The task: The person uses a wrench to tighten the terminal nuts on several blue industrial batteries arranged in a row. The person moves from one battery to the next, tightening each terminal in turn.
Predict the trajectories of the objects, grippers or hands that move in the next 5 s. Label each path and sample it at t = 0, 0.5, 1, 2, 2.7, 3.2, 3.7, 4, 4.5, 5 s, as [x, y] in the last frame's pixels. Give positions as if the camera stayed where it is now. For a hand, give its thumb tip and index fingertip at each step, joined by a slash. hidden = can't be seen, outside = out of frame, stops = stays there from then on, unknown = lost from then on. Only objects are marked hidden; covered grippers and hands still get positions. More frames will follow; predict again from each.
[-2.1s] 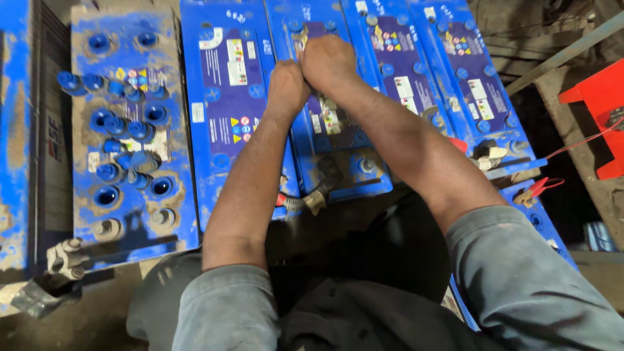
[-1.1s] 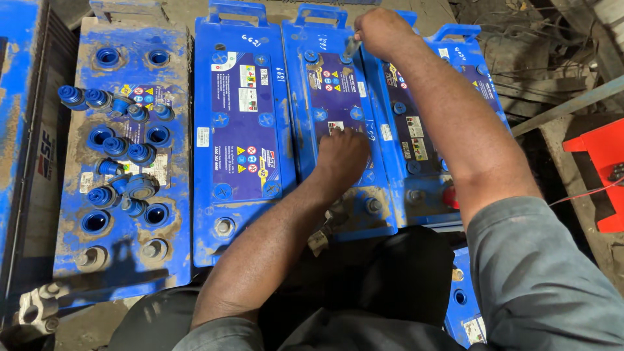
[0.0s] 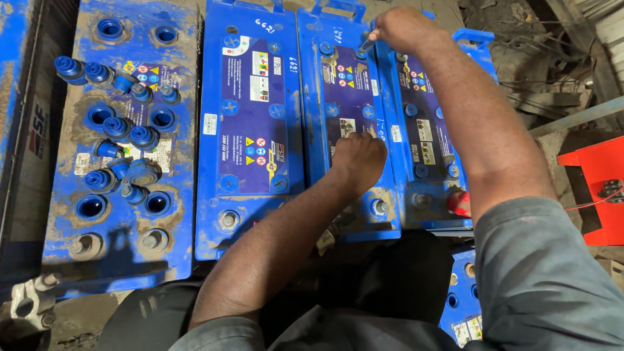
right hand: [371, 39]/[379, 33] [372, 37]/[374, 32] [366, 35]/[381, 29] [366, 42]/[370, 34] [369, 48]/[372, 38] [370, 44]/[369, 42] [363, 47]/[375, 41] [362, 55]/[368, 45] [367, 45]/[358, 45] [360, 45]/[366, 48]

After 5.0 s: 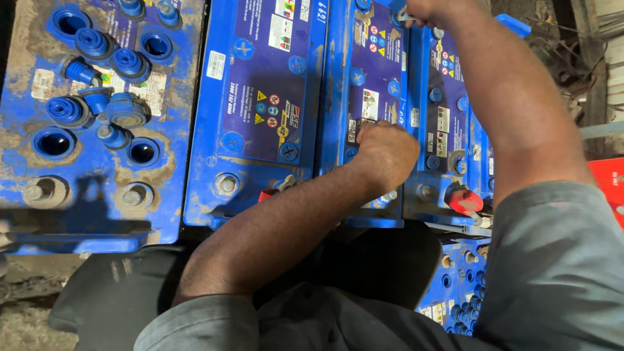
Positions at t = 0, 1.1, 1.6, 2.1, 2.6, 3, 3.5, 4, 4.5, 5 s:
right hand: [407, 11]/[411, 16] [408, 27]/[404, 15] [407, 28]/[402, 18] [403, 26]/[402, 13] [405, 27]/[403, 13] [402, 19]/[409, 15] [414, 36]/[415, 19] [411, 21]/[410, 19] [401, 20]/[410, 18] [392, 19]/[407, 10]

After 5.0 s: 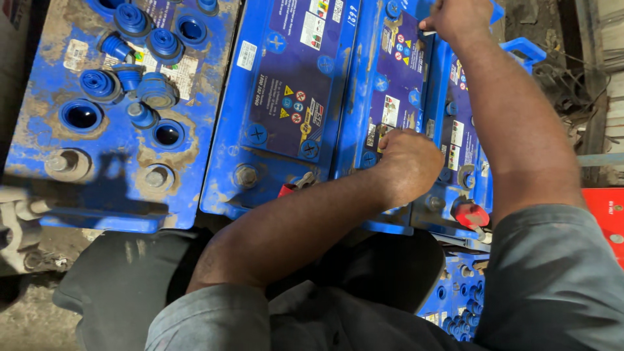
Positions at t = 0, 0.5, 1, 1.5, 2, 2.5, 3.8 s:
flat metal wrench: [429, 31] [427, 29] [431, 27] [432, 25] [429, 29] hidden outside
right hand: [420, 27]/[436, 20] [433, 36]/[431, 27] [435, 30]/[436, 25] [449, 33]/[440, 30] [432, 29]/[443, 29] [438, 22]/[452, 14] outside

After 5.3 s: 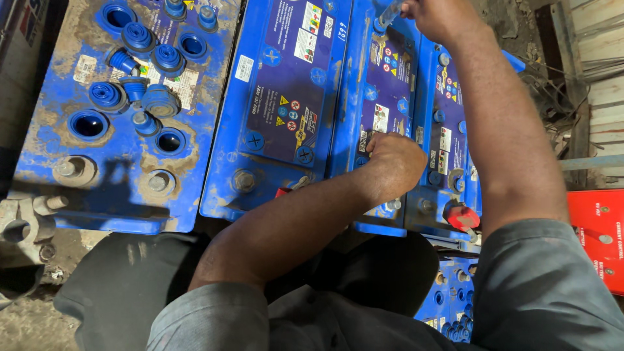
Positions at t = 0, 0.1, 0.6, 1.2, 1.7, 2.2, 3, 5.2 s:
flat metal wrench: [390, 14] [390, 15] [390, 20] [393, 18] [395, 14] [390, 23] [387, 23] [387, 34]
round blue battery cap: [380, 25] [380, 26] [380, 30] [381, 28] [386, 24] [385, 29] [381, 29] [384, 39]

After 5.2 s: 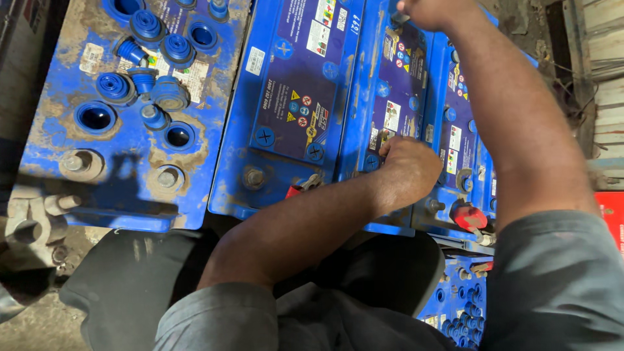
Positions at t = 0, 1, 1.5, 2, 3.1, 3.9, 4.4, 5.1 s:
flat metal wrench: [401, 17] hidden hidden hidden hidden [494, 224] [478, 195] [470, 191]
round blue battery cap: [397, 21] [392, 33] [390, 39] [388, 40] [409, 40] stops
left hand: [405, 187]/[413, 170] [404, 186]/[410, 169] [395, 191]/[404, 174] [404, 188]/[410, 178] [427, 184]/[418, 170] [485, 222]/[501, 206] [471, 198]/[461, 190] [467, 203]/[459, 188]

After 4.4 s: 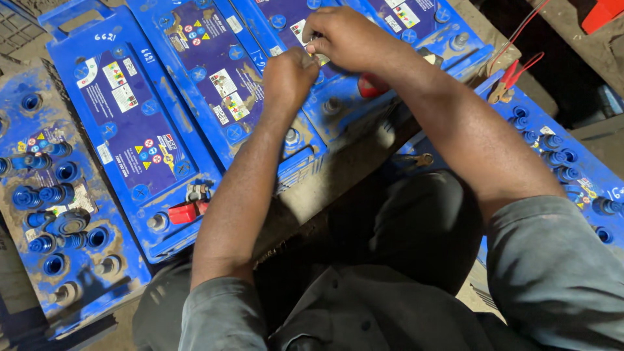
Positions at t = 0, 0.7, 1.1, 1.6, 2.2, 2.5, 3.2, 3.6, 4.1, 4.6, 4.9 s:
flat metal wrench: [313, 53] [312, 55] [309, 59] [308, 63] [308, 63] [314, 73] [319, 74] [320, 72] [322, 69] [315, 72] [319, 62]
left hand: [318, 59]/[307, 63] [326, 64]/[306, 63] [320, 69]/[310, 65] [317, 67]/[302, 70] [321, 69]/[307, 68] [318, 71]/[313, 66] [323, 72]/[321, 69] [326, 71]/[319, 73] [329, 75]/[326, 69] [323, 62]/[317, 68] [325, 57]/[317, 63]
right hand: [309, 50]/[312, 41] [312, 33]/[320, 36] [304, 43]/[313, 42] [297, 43]/[318, 44] [310, 48]/[324, 50] [307, 50]/[322, 42] [313, 54]/[327, 51] [317, 50]/[334, 53] [319, 54]/[335, 54] [314, 57]/[327, 52] [313, 50]/[332, 48]

